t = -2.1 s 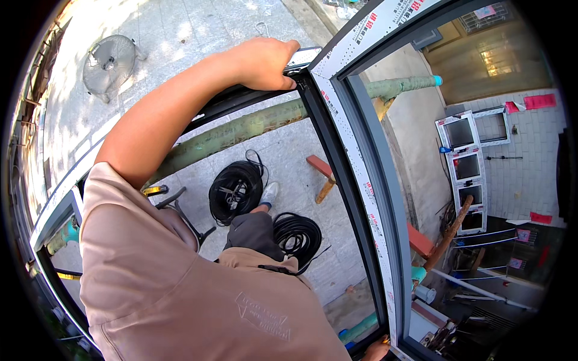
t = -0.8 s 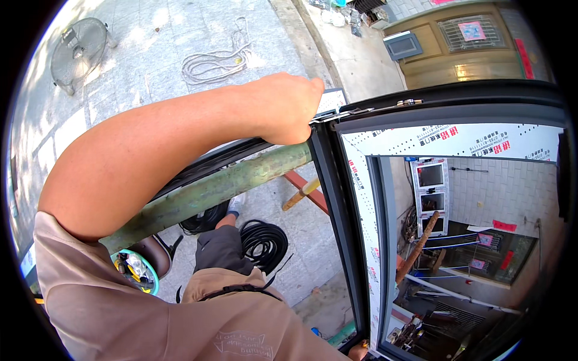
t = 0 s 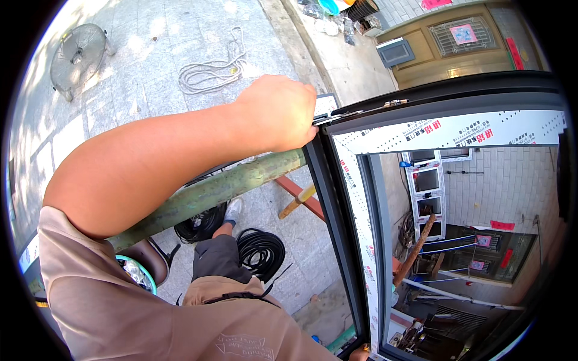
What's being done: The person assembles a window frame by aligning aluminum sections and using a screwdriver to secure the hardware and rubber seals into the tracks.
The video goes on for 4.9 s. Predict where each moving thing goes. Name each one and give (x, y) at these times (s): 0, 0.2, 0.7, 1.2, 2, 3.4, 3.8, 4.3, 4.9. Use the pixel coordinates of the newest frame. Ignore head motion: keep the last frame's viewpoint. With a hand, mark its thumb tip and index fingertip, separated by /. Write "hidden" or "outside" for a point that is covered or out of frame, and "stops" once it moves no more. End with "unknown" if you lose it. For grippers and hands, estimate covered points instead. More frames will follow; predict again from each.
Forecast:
yellow-handled screwdriver: (366, 348) (366, 348) (366, 348) (366, 347) (368, 346) (371, 346) (372, 346) (369, 348) (353, 343)
left hand: (310, 132)/(293, 107) (307, 131)/(292, 109) (308, 129)/(293, 114) (311, 131)/(296, 112) (306, 129)/(293, 107) (300, 118)/(292, 114) (296, 118)/(291, 113) (306, 119)/(283, 106) (251, 66)/(248, 49)
right hand: (358, 346)/(360, 346) (358, 345)/(360, 346) (361, 344)/(365, 346) (361, 344)/(364, 346) (367, 340)/(366, 346) (371, 340)/(366, 350) (370, 340)/(368, 350) (369, 341)/(365, 351) (352, 340)/(355, 349)

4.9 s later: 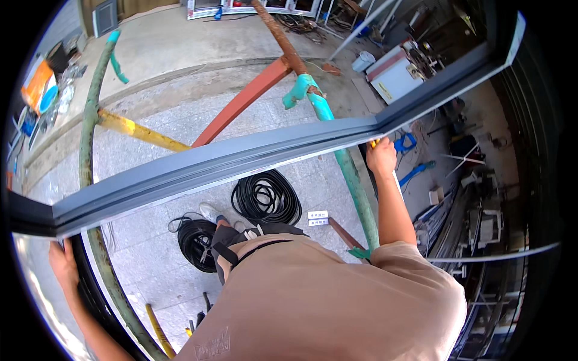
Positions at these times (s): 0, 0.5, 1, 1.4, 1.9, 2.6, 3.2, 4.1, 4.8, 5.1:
yellow-handled screwdriver: (373, 143) (378, 151) (375, 157) (392, 154) (393, 154) (396, 157) (398, 158) (370, 182) (191, 230) (145, 228)
left hand: (64, 237)/(58, 237) (57, 230)/(50, 225) (50, 228)/(43, 225) (48, 224)/(38, 220) (50, 218)/(42, 213) (47, 219)/(39, 222) (48, 219)/(40, 218) (70, 231)/(60, 239) (78, 228)/(62, 233) (80, 231)/(63, 230)
right hand: (368, 143)/(384, 143) (372, 146)/(382, 142) (372, 151)/(380, 145) (394, 145)/(387, 145) (396, 145)/(388, 146) (399, 147)/(388, 147) (402, 149)/(389, 149) (379, 196)/(344, 173) (187, 247)/(176, 231) (139, 243)/(135, 229)

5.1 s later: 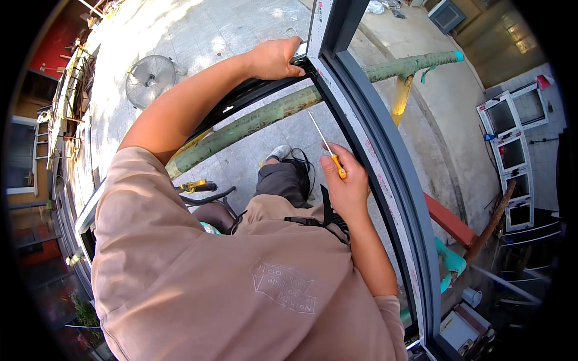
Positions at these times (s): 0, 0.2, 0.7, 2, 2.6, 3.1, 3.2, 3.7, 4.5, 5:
yellow-handled screwdriver: (336, 162) (343, 141) (346, 134) (344, 140) (348, 140) (339, 140) (340, 138) (342, 134) (349, 133) (348, 123)
left hand: (303, 73)/(295, 50) (301, 78)/(304, 51) (294, 82)/(310, 56) (291, 83)/(307, 56) (294, 87)/(307, 61) (293, 85)/(306, 58) (294, 80)/(305, 54) outside outside outside
right hand: (322, 158)/(329, 148) (327, 131)/(329, 124) (334, 116)/(335, 110) (329, 121)/(330, 117) (336, 120)/(334, 124) (327, 129)/(335, 122) (327, 127)/(333, 121) (328, 125)/(334, 118) (335, 122)/(343, 115) (333, 114)/(340, 112)

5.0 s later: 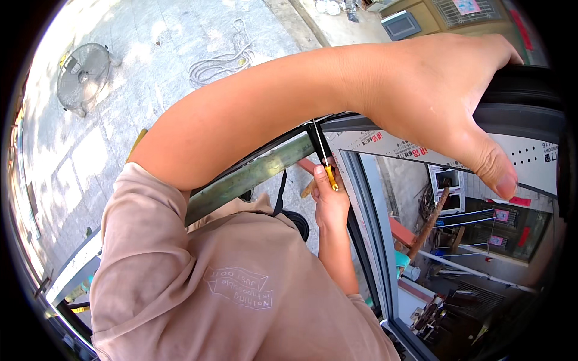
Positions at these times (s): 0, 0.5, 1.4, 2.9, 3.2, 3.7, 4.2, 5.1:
yellow-handled screwdriver: (330, 174) (333, 174) (332, 175) (329, 170) (328, 169) (327, 168) (328, 169) (314, 220)
left hand: (481, 212)/(500, 76) (486, 215)/(503, 75) (488, 219)/(501, 74) (514, 177)/(507, 76) (513, 159)/(497, 77) (521, 207)/(518, 91) (511, 152)/(501, 83) outside
right hand: (318, 167)/(320, 159) (347, 185)/(335, 165) (326, 182)/(330, 165) (331, 175)/(315, 173) (330, 176)/(317, 175) (331, 175)/(320, 179) (332, 175)/(322, 174) (319, 226)/(303, 224)

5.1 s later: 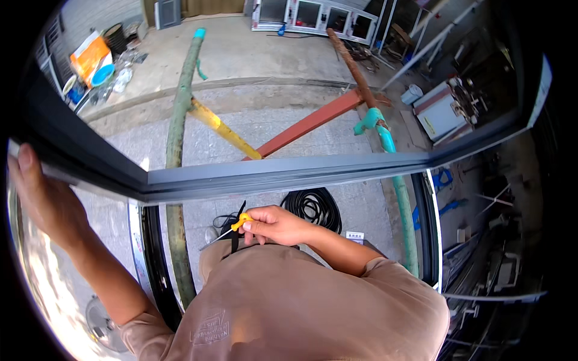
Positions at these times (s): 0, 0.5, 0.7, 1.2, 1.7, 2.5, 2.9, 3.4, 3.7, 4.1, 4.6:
yellow-handled screwdriver: (238, 224) (376, 209) (437, 196) (447, 187) (428, 182) (424, 180) (424, 180) (423, 179) (423, 179) (425, 179) (428, 179)
gray aluminum window sash with white film: (289, 173) (289, 173) (289, 173) (347, 150) (351, 157) (350, 161) (346, 159) (351, 159) (349, 160) (345, 158) (352, 152)
left hand: (33, 166)/(32, 149) (174, 175)/(65, 70) (295, 154)/(304, 107) (380, 176)/(393, 142) (399, 171)/(404, 143) (397, 172)/(400, 151) (391, 171)/(397, 148) (396, 172)/(400, 151) (394, 171)/(399, 150) (391, 168)/(398, 145) (398, 168)/(404, 143)
right hand: (243, 224)/(240, 234) (386, 210)/(369, 216) (442, 204)/(431, 194) (446, 185)/(441, 185) (426, 187)/(428, 187) (422, 189)/(429, 180) (420, 188)/(428, 182) (418, 188)/(428, 179) (419, 187)/(428, 180) (421, 186)/(428, 182) (425, 184)/(429, 183)

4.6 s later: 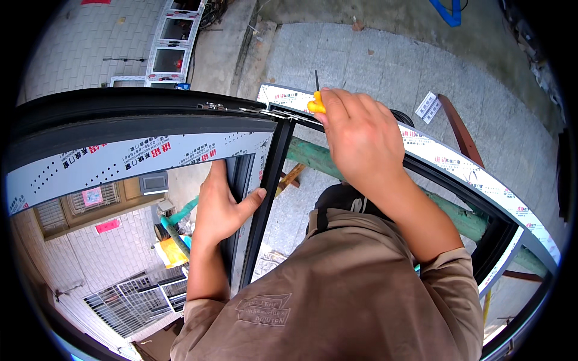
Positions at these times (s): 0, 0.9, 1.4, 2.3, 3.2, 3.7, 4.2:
yellow-handled screwdriver: (317, 102) (340, 77) (351, 63) (335, 77) (293, 80) stops
gray aluminum window sash with white film: (239, 217) (234, 262) (223, 259) (237, 232) (230, 217) (231, 210) (231, 209)
left hand: (258, 193)/(230, 148) (84, 159)/(73, 124) (43, 126)/(42, 102) (36, 152)/(47, 90) (38, 167)/(41, 103) (33, 173)/(34, 108) (40, 180)/(33, 110)
right hand: (322, 118)/(329, 96) (350, 83)/(340, 68) (320, 89)/(327, 72) (311, 124)/(329, 98) (291, 119)/(304, 96) (292, 108)/(303, 99) (296, 111)/(304, 101)

